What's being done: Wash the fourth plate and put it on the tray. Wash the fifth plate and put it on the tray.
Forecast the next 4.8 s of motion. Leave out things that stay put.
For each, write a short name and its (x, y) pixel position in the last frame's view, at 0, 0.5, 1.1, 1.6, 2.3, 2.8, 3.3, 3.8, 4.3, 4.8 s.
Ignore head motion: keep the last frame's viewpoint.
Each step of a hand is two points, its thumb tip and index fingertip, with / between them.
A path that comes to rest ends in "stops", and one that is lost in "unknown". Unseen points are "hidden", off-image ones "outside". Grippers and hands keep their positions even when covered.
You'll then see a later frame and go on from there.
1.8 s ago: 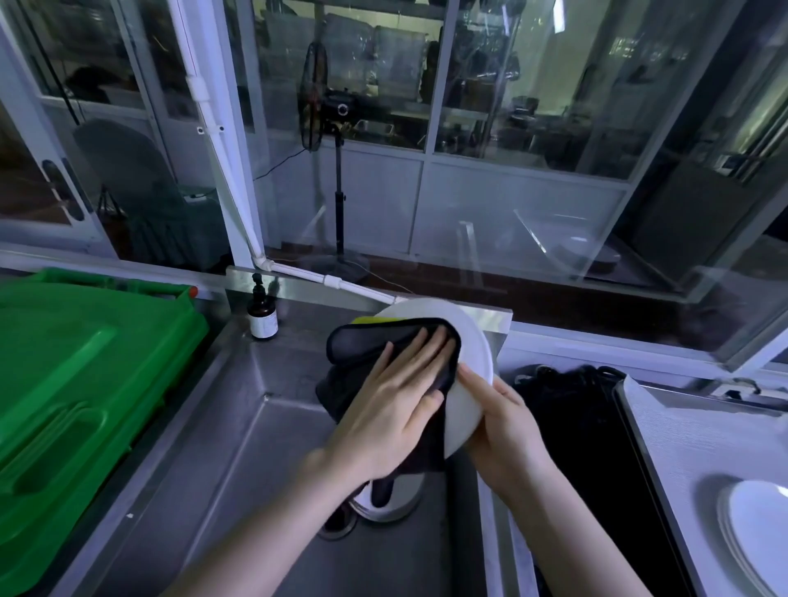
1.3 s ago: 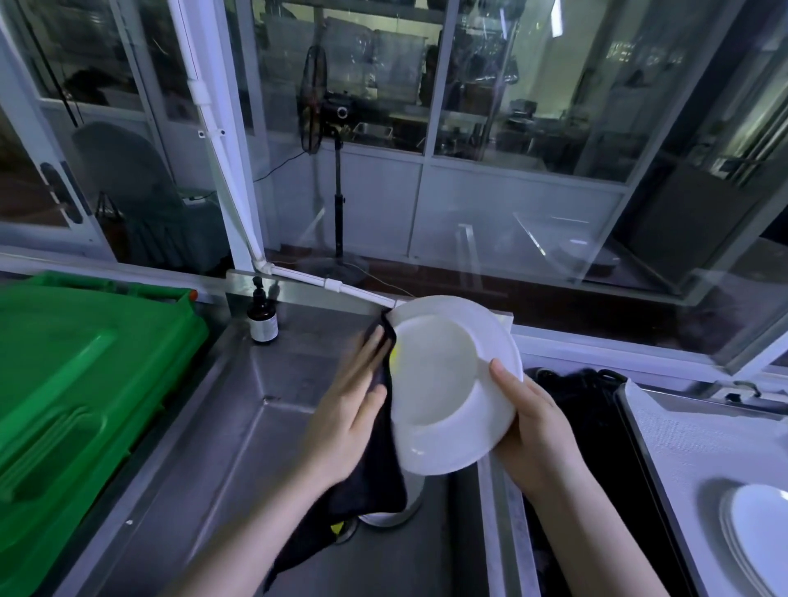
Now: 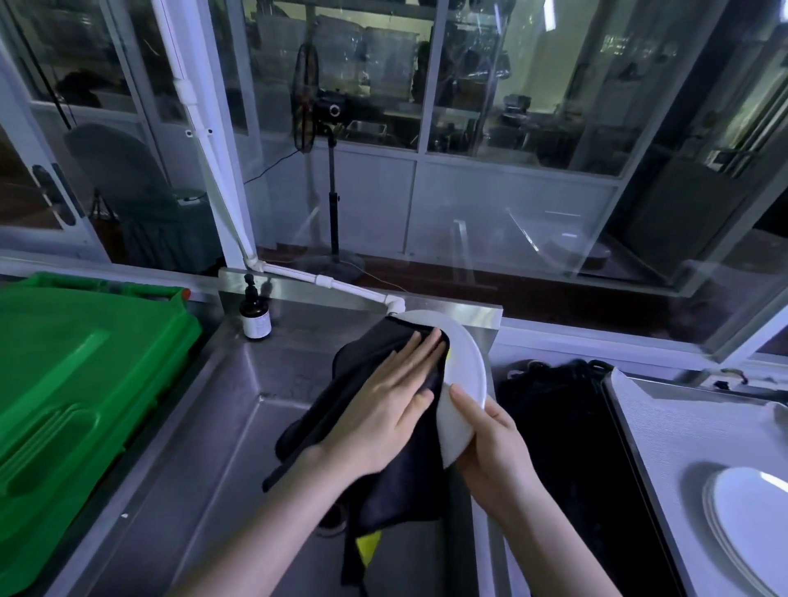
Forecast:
white plate: (446, 384) (477, 418) (496, 415) (507, 427) (679, 494) outside (749, 541) (745, 545) (759, 536) (759, 536)
black and yellow cloth: (376, 437) (427, 443) (428, 467) (421, 501) (646, 582) outside outside outside (731, 588) (541, 477)
left hand: (429, 387)/(439, 337) (442, 366)/(447, 322) (429, 392)/(439, 376) (450, 411)/(451, 397) (650, 474)/(654, 450) (787, 545)/outside (732, 530)/(738, 496) (727, 531)/(722, 496) (717, 482)/(724, 453) (543, 441)/(518, 391)
right hand: (449, 387)/(429, 381) (524, 403)/(500, 402) (535, 435)/(529, 447) (545, 492)/(500, 447) outside outside outside outside (765, 567)/(738, 507) (529, 467)/(525, 428)

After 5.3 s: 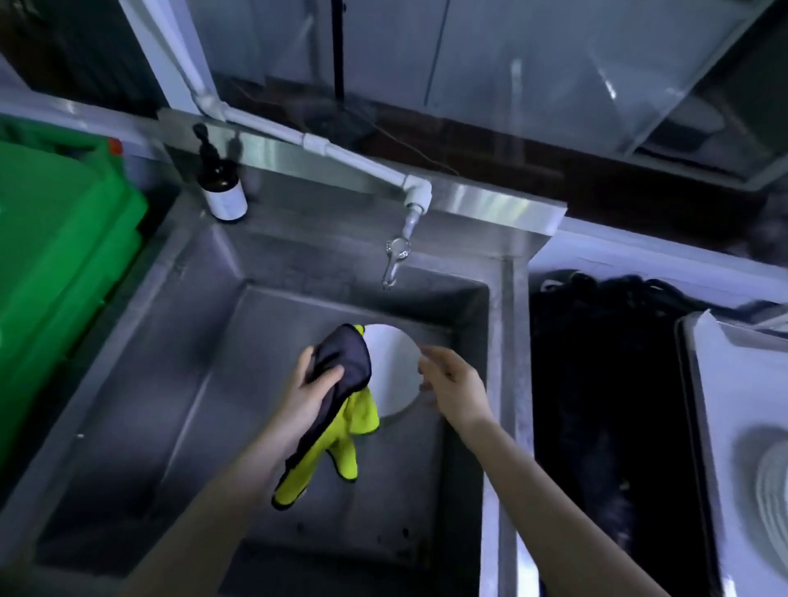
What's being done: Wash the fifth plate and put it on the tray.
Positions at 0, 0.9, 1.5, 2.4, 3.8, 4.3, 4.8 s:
white plate: (387, 369) (380, 368) (378, 365) (399, 354) (406, 356) (401, 350) (402, 422)
black and yellow cloth: (332, 404) (341, 374) (336, 373) (345, 379) (340, 399) (344, 394) (319, 427)
left hand: (338, 372)/(329, 353) (340, 358)/(339, 346) (332, 362)/(330, 348) (393, 412)/(419, 365) (415, 394)/(438, 317) (417, 413)/(431, 333) (332, 344)/(320, 309)
right hand: (423, 361)/(419, 352) (406, 378)/(418, 374) (412, 372)/(417, 361) (435, 403)/(427, 368) (437, 425)/(426, 384) (434, 416)/(423, 372) (471, 374)/(442, 364)

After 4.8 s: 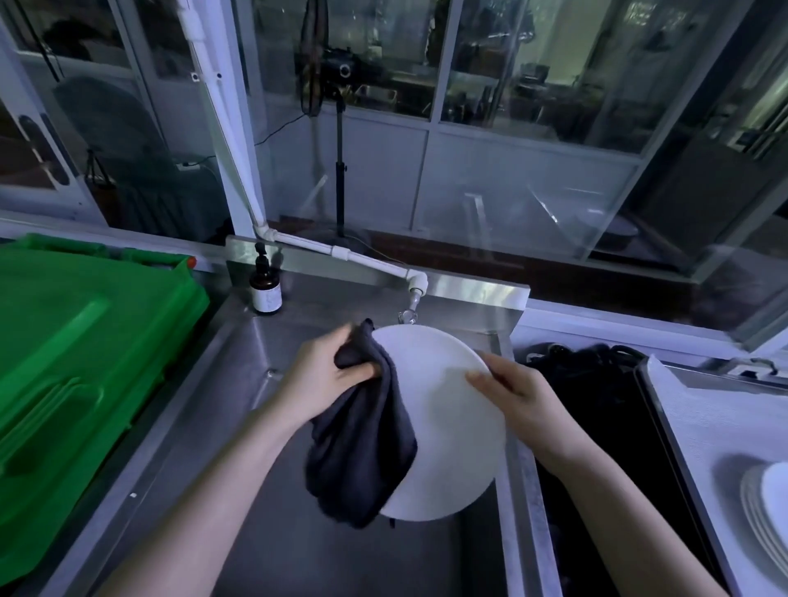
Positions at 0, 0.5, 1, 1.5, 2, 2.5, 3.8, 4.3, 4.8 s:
white plate: (425, 422) (442, 408) (447, 415) (443, 394) (439, 374) (456, 443) (435, 405) (431, 406) (436, 417)
black and yellow cloth: (363, 431) (380, 427) (385, 433) (394, 444) (400, 437) (378, 448) (376, 444) (363, 443) (359, 434)
left hand: (372, 365)/(362, 344) (379, 356)/(381, 338) (393, 352)/(395, 336) (396, 354)/(385, 327) (376, 355)/(374, 362) (417, 376)/(418, 354) (375, 359)/(371, 353) (374, 351)/(371, 354) (382, 355)/(365, 356)
right hand: (468, 369)/(449, 364) (476, 347)/(487, 375) (462, 342)/(467, 360) (498, 347)/(510, 379) (509, 358)/(504, 390) (443, 358)/(478, 382) (473, 341)/(473, 368) (455, 331)/(465, 358) (422, 342)/(436, 355)

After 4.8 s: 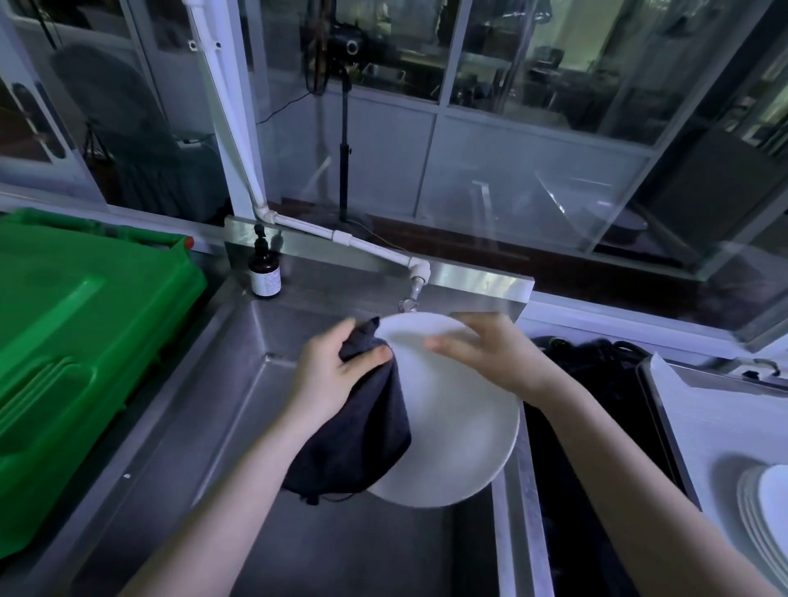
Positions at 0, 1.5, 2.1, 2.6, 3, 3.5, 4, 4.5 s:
white plate: (433, 410) (449, 425) (415, 384) (427, 419) (427, 417) (411, 365) (404, 349) (430, 381)
black and yellow cloth: (355, 425) (376, 437) (381, 455) (361, 443) (362, 445) (401, 445) (355, 408) (361, 398)
left hand: (380, 345)/(363, 345) (403, 356)/(395, 355) (346, 353)/(347, 359) (371, 358)/(371, 357) (363, 356)/(359, 361) (344, 366)/(353, 378) (326, 317)/(331, 329) (312, 311)/(338, 316)
right hand: (422, 334)/(436, 346) (449, 358)/(456, 366) (466, 359)/(461, 379) (448, 352)/(452, 378) (447, 356)/(451, 372) (473, 356)/(460, 365) (451, 422)/(425, 399) (445, 403)/(433, 404)

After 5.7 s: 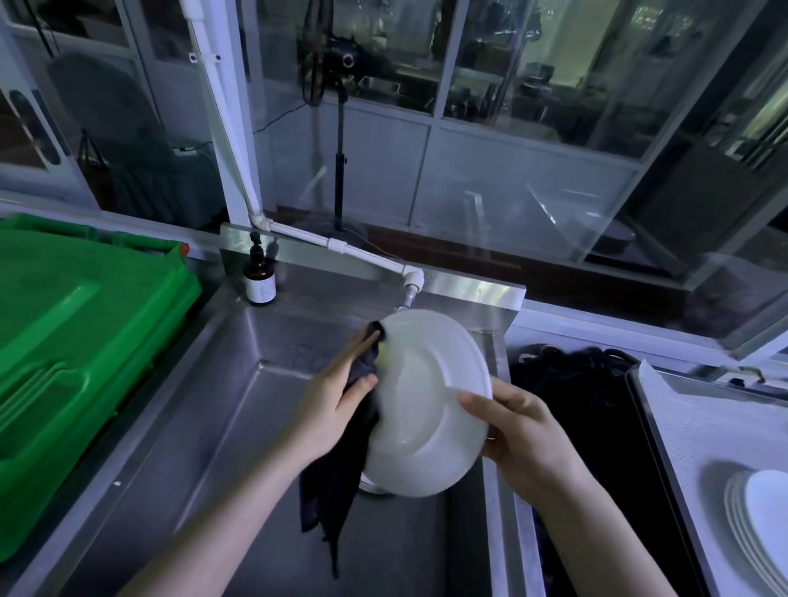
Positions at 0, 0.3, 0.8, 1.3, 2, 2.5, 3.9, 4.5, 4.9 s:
white plate: (425, 402) (446, 368) (428, 353) (434, 358) (437, 361) (443, 365) (450, 380) (439, 389) (496, 401)
black and yellow cloth: (342, 449) (371, 420) (393, 399) (392, 388) (372, 398) (382, 445) (382, 491) (379, 490) (465, 469)
left hand: (370, 375)/(378, 329) (392, 423)/(392, 369) (465, 440)/(469, 383) (452, 429)/(458, 373) (427, 400)/(432, 351) (421, 353)/(423, 306) (399, 383)/(400, 337) (383, 338)/(395, 356) (470, 393)/(462, 402)
right hand: (462, 398)/(442, 382) (495, 378)/(476, 360) (465, 362)/(451, 350) (478, 369)/(460, 358) (475, 371)/(456, 360) (468, 381)/(448, 371) (495, 399)/(476, 381) (479, 450)/(454, 419) (555, 500)/(548, 439)

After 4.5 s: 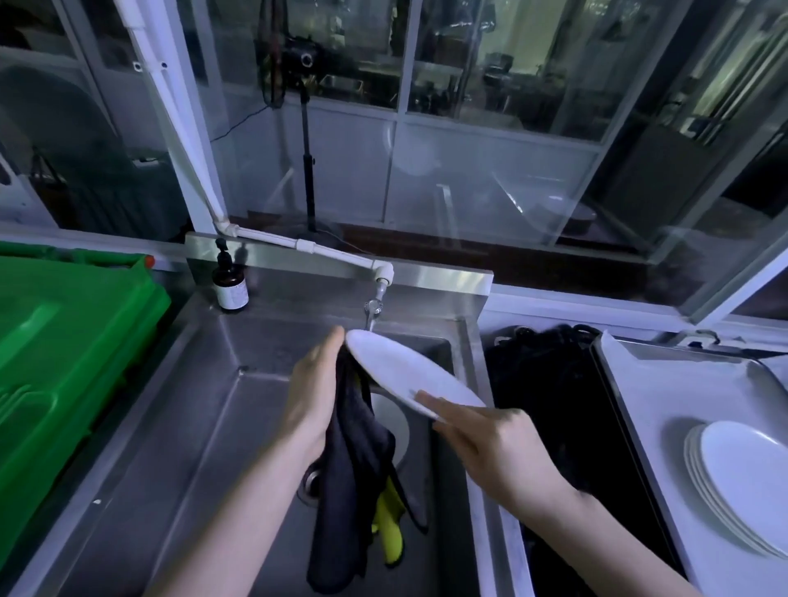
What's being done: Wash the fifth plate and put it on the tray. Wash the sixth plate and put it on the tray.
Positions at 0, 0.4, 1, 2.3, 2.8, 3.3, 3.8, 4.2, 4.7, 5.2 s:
white plate: (414, 377) (470, 383) (631, 449) (684, 495) (717, 490) (717, 490) hidden hidden hidden hidden
white plate: (389, 426) (389, 426) (389, 426) (389, 426) (389, 426) (389, 426) (389, 426) (389, 426) (371, 424) (372, 413)
black and yellow cloth: (353, 474) (435, 447) (643, 502) (690, 521) (647, 470) (414, 450) (347, 426) (346, 433) (346, 439) (341, 424)
left hand: (346, 329)/(362, 346) (436, 374)/(429, 384) (661, 429)/(656, 407) (718, 473)/(710, 444) (631, 396)/(644, 383) (424, 438)/(387, 399) (350, 408)/(333, 406) (347, 424)/(327, 411) (346, 436)/(324, 414) (339, 424)/(324, 383)
right hand: (444, 425)/(419, 399) (519, 465)/(509, 410) outside outside (638, 497)/(634, 456) (418, 407)/(413, 407) (396, 410)/(396, 410) (396, 433)/(402, 430) (395, 433)/(401, 429) (400, 425)/(402, 410)

